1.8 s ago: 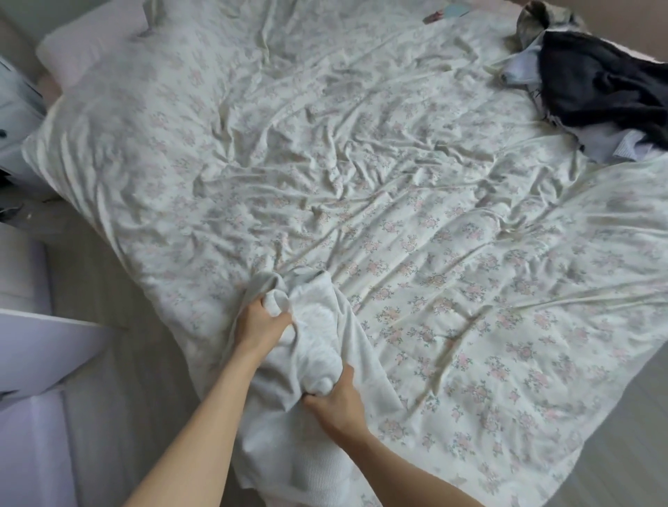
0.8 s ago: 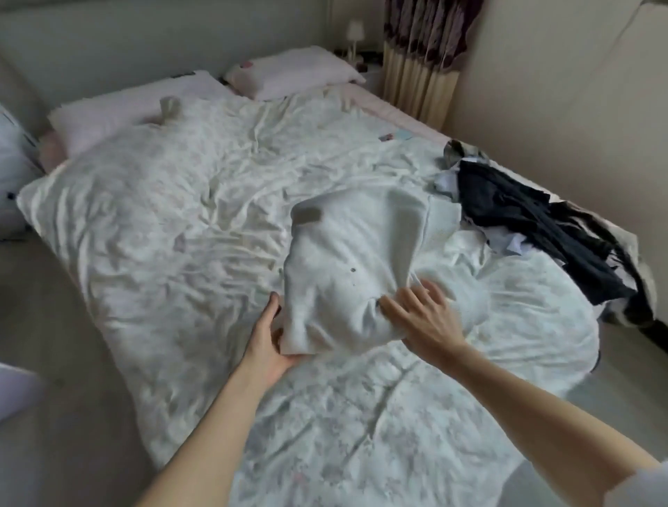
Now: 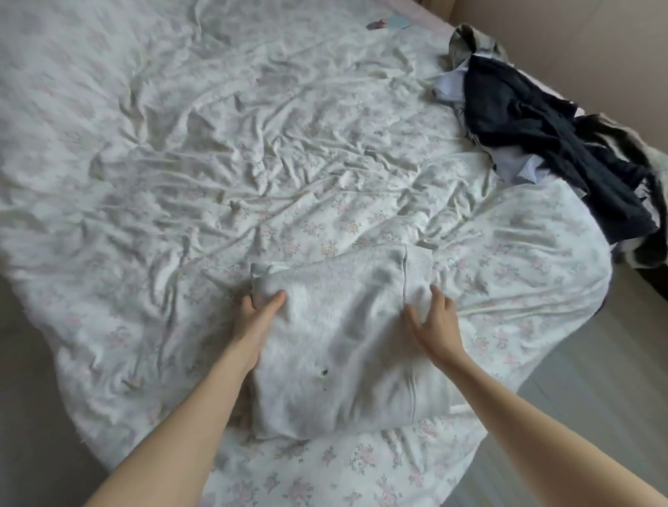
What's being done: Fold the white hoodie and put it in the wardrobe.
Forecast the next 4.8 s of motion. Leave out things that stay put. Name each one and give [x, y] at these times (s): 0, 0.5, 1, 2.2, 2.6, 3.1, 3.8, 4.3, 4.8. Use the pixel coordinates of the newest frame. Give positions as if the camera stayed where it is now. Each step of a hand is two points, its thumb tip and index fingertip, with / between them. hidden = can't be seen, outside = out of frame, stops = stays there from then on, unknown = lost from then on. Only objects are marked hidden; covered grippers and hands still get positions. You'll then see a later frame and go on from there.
white hoodie: [347, 343] [355, 334] [350, 335] [352, 338] [354, 338] [358, 338] [349, 340] [352, 338] [151, 254]
left hand: [283, 290]/[265, 290] [276, 257]/[267, 257] [323, 323]/[314, 292] [303, 323]/[262, 298] [294, 320]/[269, 334] [311, 335]/[281, 322] [312, 341]/[293, 326] [304, 333]/[295, 332] outside
right hand: [406, 304]/[433, 284] [425, 265]/[435, 274] [363, 333]/[356, 306] [396, 325]/[424, 286] [396, 312]/[416, 315] [406, 316]/[417, 323] [381, 308]/[406, 281] [395, 313]/[404, 303] [276, 200]/[288, 187]

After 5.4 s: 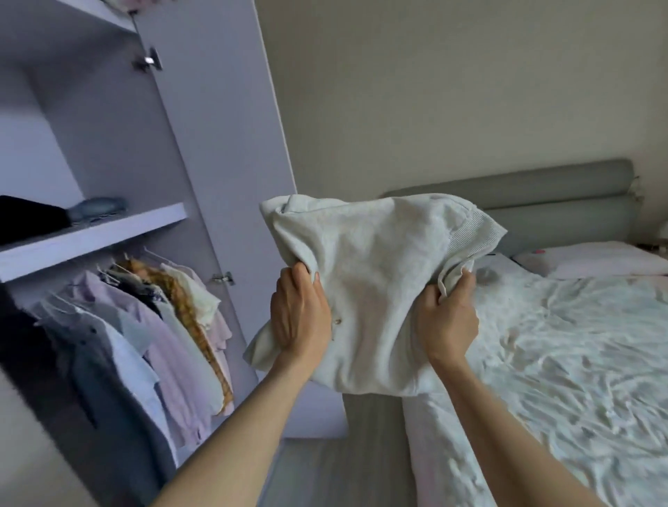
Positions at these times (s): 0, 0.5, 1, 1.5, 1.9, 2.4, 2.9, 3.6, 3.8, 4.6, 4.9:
white hoodie: [374, 293] [279, 235] [175, 201] outside outside outside outside outside outside outside outside
left hand: [312, 275]/[306, 282] [217, 221]/[214, 222] [112, 185]/[106, 185] outside outside outside outside outside outside outside outside
right hand: [438, 285]/[452, 276] [319, 223]/[332, 216] [212, 187]/[217, 184] [7, 150]/[17, 144] outside outside outside outside outside outside outside

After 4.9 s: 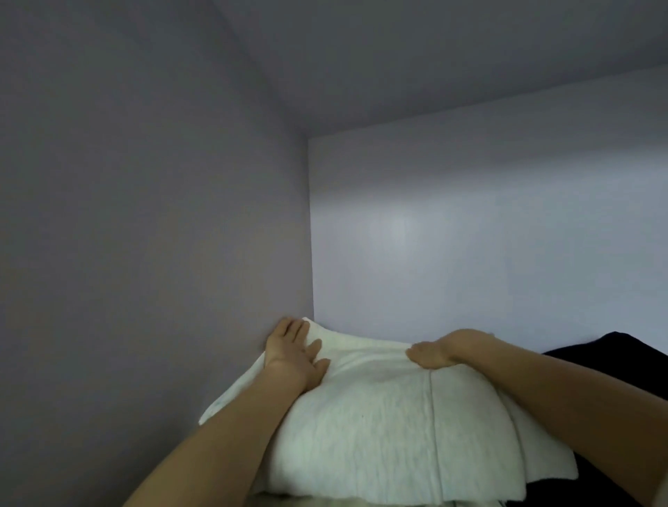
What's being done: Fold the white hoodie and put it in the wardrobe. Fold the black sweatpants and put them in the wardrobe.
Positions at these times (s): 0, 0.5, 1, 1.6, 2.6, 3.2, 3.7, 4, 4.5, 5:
left hand: [328, 358]/[321, 335] [261, 305]/[262, 277] unknown
right hand: [407, 351]/[421, 342] [367, 294]/[365, 282] unknown

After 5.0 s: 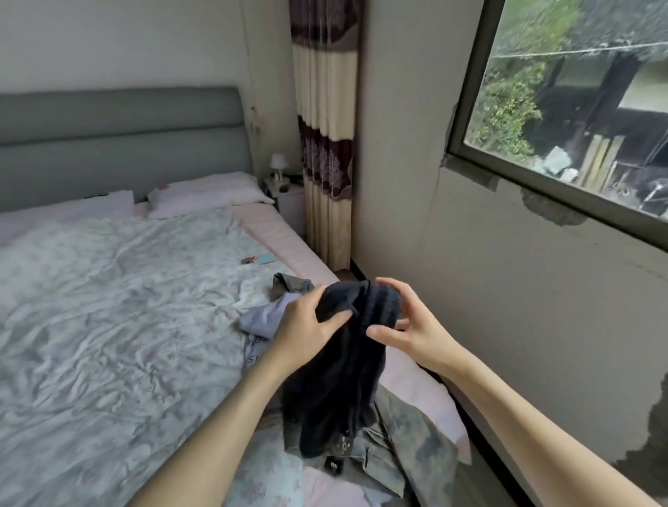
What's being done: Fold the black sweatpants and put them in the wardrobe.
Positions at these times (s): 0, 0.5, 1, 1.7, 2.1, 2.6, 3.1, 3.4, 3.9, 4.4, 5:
black sweatpants: [336, 366] [327, 355] outside hidden hidden hidden hidden hidden hidden hidden outside
left hand: [347, 307]/[345, 290] [285, 236]/[284, 217] unknown
right hand: [365, 329]/[371, 285] [413, 319]/[424, 325] outside unknown

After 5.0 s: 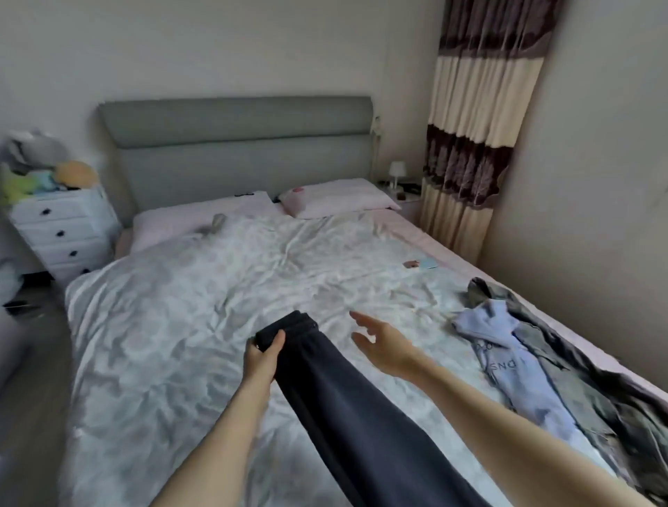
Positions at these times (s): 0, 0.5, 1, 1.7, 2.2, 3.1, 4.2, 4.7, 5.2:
black sweatpants: [365, 429] [383, 468] [411, 494] outside outside outside outside outside [398, 495]
left hand: [285, 329]/[276, 333] [285, 403]/[284, 403] [328, 466]/[298, 443] outside outside outside outside [554, 472]/[574, 475] [345, 356]/[330, 342]
right hand: [353, 332]/[349, 308] [341, 447]/[338, 422] outside outside outside outside outside outside [358, 429]/[361, 419]

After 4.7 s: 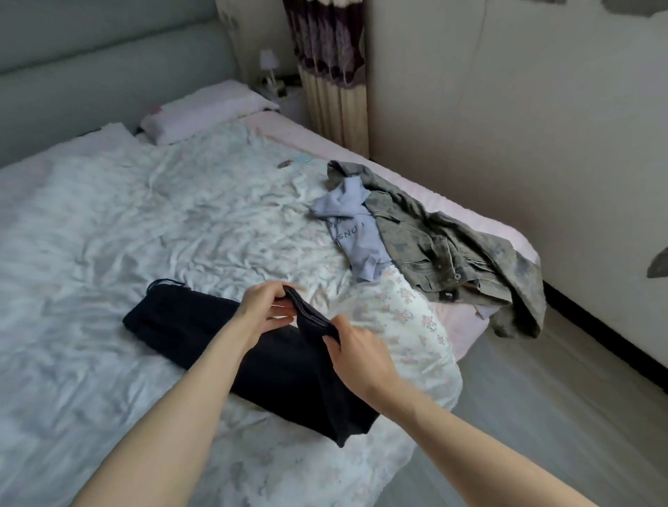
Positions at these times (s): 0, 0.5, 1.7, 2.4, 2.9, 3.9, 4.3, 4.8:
black sweatpants: [266, 361] [198, 352] [191, 334] [201, 342] [201, 337] [203, 336] [205, 336] [211, 338]
left hand: [282, 294]/[298, 291] [135, 264]/[130, 257] [120, 337]/[115, 336] [170, 351]/[153, 356] [238, 376]/[236, 389] [252, 406]/[247, 408] [249, 378]/[257, 397] [247, 386]/[242, 388]
right hand: [326, 331]/[333, 327] [148, 318]/[158, 309] [176, 278]/[174, 278] [210, 324]/[202, 309] [286, 329]/[285, 330] [303, 316]/[301, 319] [281, 326]/[300, 316] [283, 328]/[283, 323]

